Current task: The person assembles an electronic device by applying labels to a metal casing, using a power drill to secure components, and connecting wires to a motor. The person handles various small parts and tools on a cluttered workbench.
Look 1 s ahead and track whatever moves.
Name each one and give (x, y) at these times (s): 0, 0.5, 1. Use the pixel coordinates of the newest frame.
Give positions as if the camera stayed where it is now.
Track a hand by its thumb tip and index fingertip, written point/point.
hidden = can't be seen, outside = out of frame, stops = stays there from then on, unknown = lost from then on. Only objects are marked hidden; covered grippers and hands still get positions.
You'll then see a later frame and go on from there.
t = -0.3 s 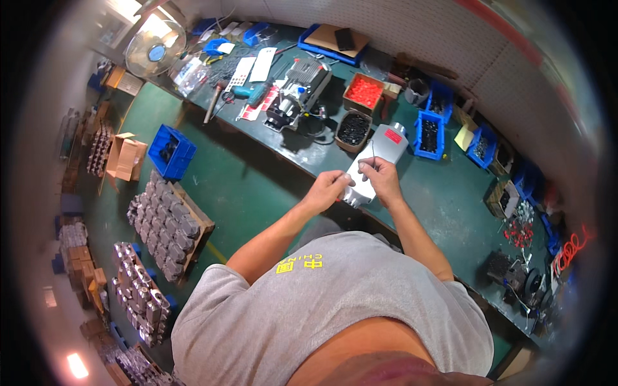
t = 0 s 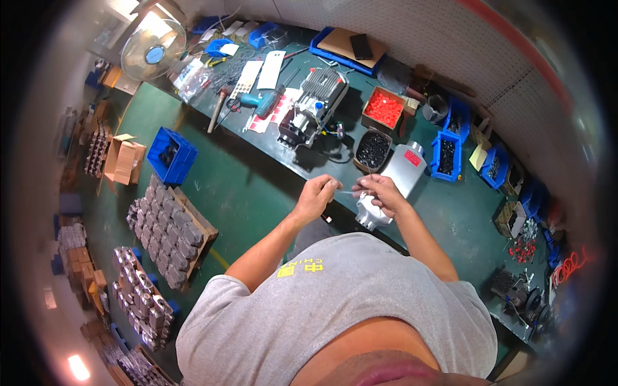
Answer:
thin gray strip: (347, 192) (303, 136) (310, 112)
left hand: (336, 181)/(340, 189) (294, 135)/(294, 140) (300, 115)/(298, 113)
right hand: (363, 180)/(359, 182) (314, 135)/(316, 130) (322, 107)/(324, 105)

